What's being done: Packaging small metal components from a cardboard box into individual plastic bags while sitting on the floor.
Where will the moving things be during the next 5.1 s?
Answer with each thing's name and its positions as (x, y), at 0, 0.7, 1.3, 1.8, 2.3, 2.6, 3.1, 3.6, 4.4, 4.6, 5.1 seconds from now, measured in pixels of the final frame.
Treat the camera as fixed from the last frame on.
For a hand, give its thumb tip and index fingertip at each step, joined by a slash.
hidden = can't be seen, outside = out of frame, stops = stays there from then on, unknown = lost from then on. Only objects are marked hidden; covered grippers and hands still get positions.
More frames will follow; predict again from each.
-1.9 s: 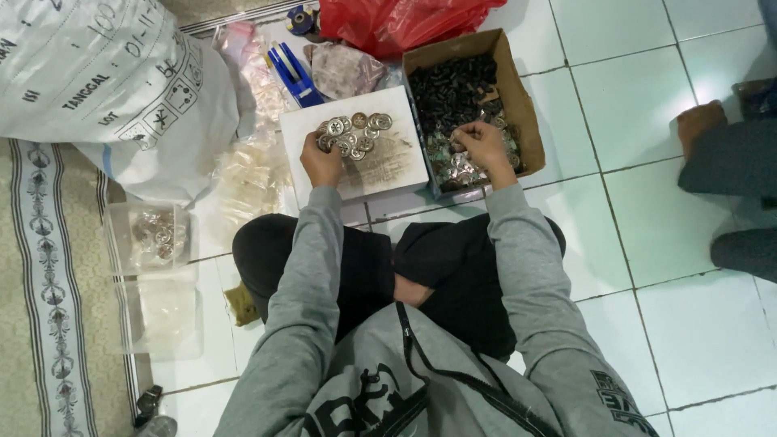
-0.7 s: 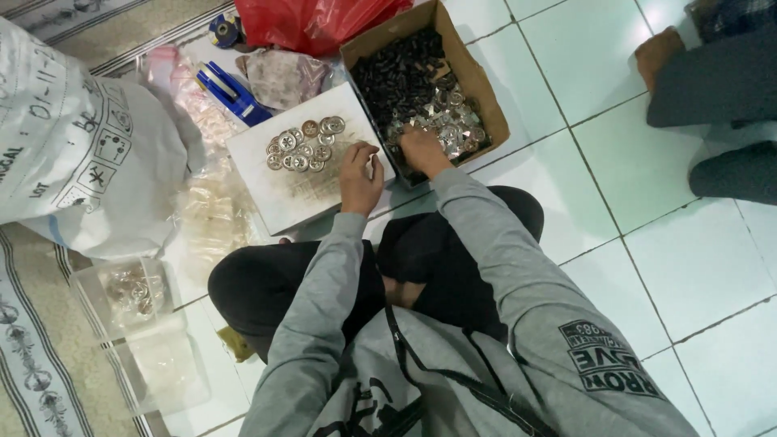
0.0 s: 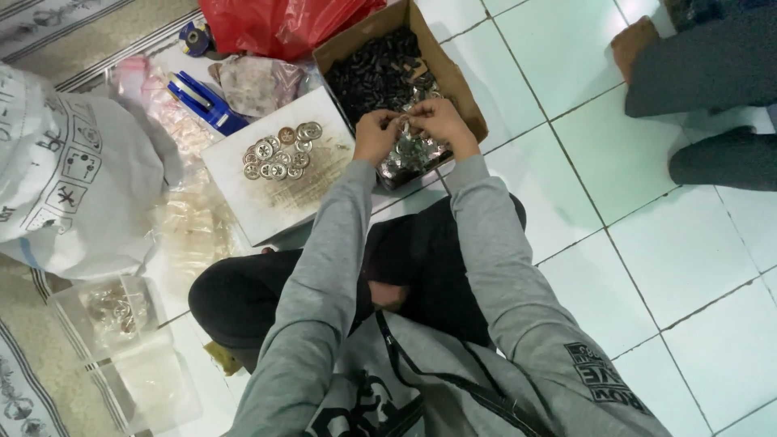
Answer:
handful of silver metal rings: (399, 120) (397, 108) (391, 110) (403, 111) (403, 110) (401, 108) (405, 106) (393, 112) (385, 127) (396, 136) (358, 163)
left hand: (398, 121)/(401, 117) (401, 113)/(396, 104) (395, 116)/(395, 110) (407, 117)/(402, 112) (412, 115)/(407, 112) (412, 111)/(407, 107) (407, 107)/(408, 104) (406, 111)/(402, 107) (396, 123)/(392, 120) (398, 131)/(392, 126) (370, 158)/(360, 147)
right hand: (412, 123)/(412, 115) (436, 133)/(435, 124) (431, 115)/(436, 119) (423, 112)/(429, 111) (425, 106)/(428, 114) (427, 98)/(426, 109) (419, 99)/(426, 114) (434, 138)/(438, 122) (435, 114)/(437, 116) (417, 123)/(421, 123) (372, 158)/(375, 150)

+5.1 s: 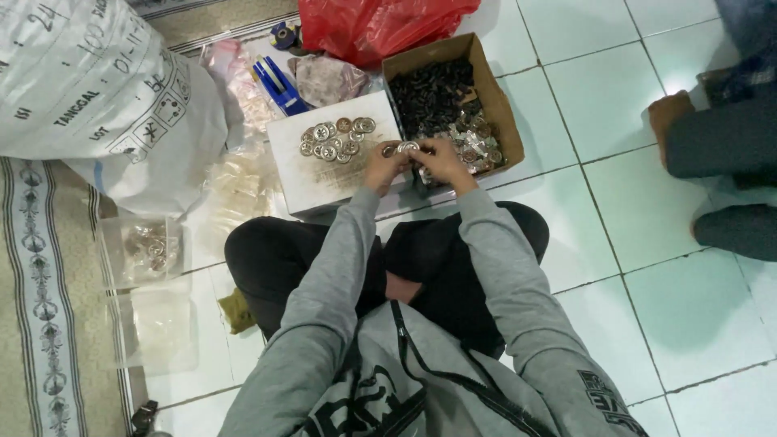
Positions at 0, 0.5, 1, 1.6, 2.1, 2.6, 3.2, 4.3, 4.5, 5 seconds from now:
handful of silver metal rings: (402, 148) (392, 142) (385, 134) (382, 136) (382, 147) stops
left hand: (409, 152)/(402, 143) (383, 144)/(384, 137) (373, 142)/(371, 136) (373, 148)/(371, 140) (380, 184)/(376, 175) (389, 223)/(385, 196) (343, 194)/(343, 191) (308, 194)/(293, 182) (311, 191)/(301, 184) (250, 204)/(234, 196)
right hand: (411, 152)/(414, 148) (399, 143)/(401, 143) (400, 134)/(403, 134) (395, 140)/(396, 131) (395, 186)/(393, 169) (403, 211)/(390, 184) (363, 212)/(354, 186) (315, 200)/(316, 181) (318, 204)/(315, 194) (285, 201)/(284, 200)

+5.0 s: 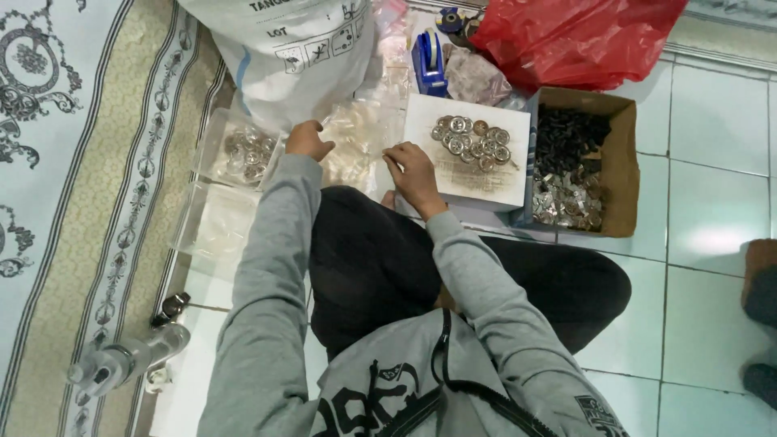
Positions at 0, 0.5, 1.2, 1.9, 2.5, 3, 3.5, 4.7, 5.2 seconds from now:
small clear plastic bag: hidden hidden (351, 145) (419, 131) (458, 169) (478, 190) (477, 184) (483, 199) (481, 178)
left hand: (331, 145)/(318, 131) (329, 155)/(324, 146) (345, 131)/(342, 135) (436, 147)/(435, 142) (462, 165)/(458, 161) (471, 185)/(471, 181) (479, 160)/(479, 165) (481, 181)/(483, 185) (477, 186)/(475, 179)
right hand: (383, 157)/(382, 156) (364, 166)/(364, 158) (353, 160)/(356, 131) (443, 154)/(428, 161) (454, 175)/(456, 169) (492, 183)/(489, 177) (504, 178)/(486, 178) (496, 191)/(493, 193) (484, 191)/(485, 184)

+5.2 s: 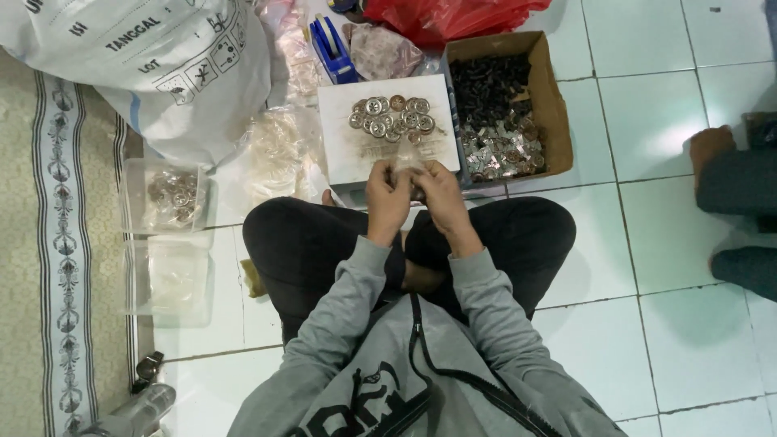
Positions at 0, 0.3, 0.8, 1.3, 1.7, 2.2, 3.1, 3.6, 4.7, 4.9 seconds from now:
small clear plastic bag: (407, 164) (412, 174) (406, 172) (405, 186) (402, 174) (406, 174) (403, 164) (393, 149) (386, 154) (383, 154)
left hand: (403, 174)/(401, 168) (402, 190)/(396, 176) (391, 188)/(390, 177) (393, 173)/(397, 175) (391, 181)/(393, 175) (390, 187)/(384, 165) (383, 166)/(381, 164) (377, 151)/(375, 150) stops
right hand: (414, 176)/(414, 168) (427, 170)/(431, 163) (423, 187)/(423, 177) (421, 181)/(415, 181) (408, 186)/(411, 183) (419, 170)/(418, 158) (429, 158)/(437, 152) (418, 140)/(427, 127) (393, 144)/(388, 145) (392, 156)/(388, 145)

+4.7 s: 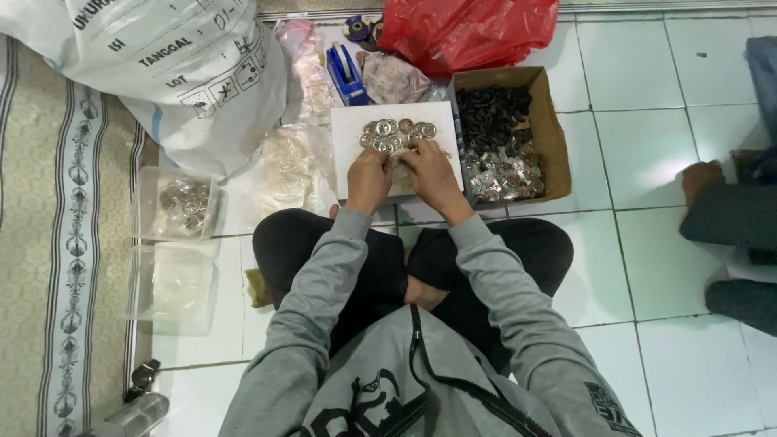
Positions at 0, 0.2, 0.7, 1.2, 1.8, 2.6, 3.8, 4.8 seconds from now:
right hand: (406, 160)/(401, 160) (404, 171)/(401, 160) (407, 177)/(404, 172) (426, 167)/(446, 144) (436, 152)/(436, 147) (433, 164)/(441, 150) (410, 165)/(411, 159) (427, 146)/(436, 135)

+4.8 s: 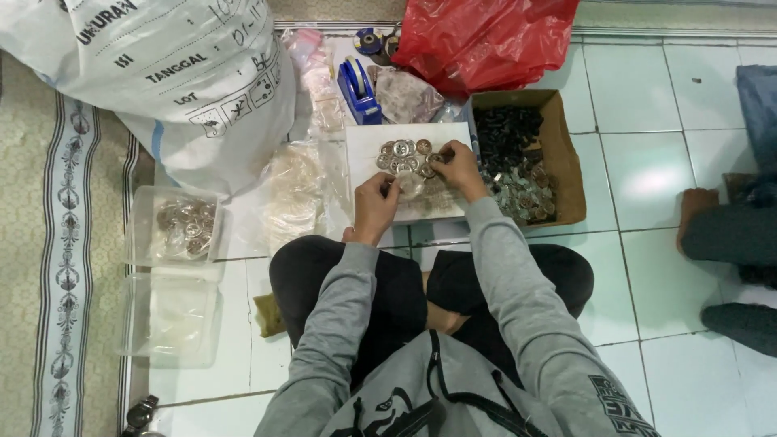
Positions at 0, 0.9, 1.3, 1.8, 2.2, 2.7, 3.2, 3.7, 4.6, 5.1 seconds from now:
small clear plastic bag: (408, 186) (402, 184) (406, 184) (384, 182) (383, 183) (388, 182) (396, 180) (399, 188) stops
copper-coloured metal ring: (424, 146) (424, 146) (424, 146) (424, 146) (424, 146) (424, 146) (424, 146) (424, 146) (424, 146) (406, 153)
left hand: (395, 184)/(396, 184) (390, 180)/(391, 181) (389, 182)/(391, 181) (366, 183)/(370, 186) (366, 182)/(371, 184) (373, 181)/(376, 183) (382, 175)/(386, 175) (384, 189)/(385, 185) (379, 189)/(379, 184) (381, 183)/(378, 179)
right hand: (432, 164)/(441, 153) (414, 179)/(413, 158) (419, 167)/(421, 162) (401, 179)/(408, 147) (401, 172)/(391, 155) (421, 156)/(415, 145) (404, 178)/(394, 169) (412, 189)/(406, 172) (389, 162)/(383, 150) (402, 167)/(403, 152)

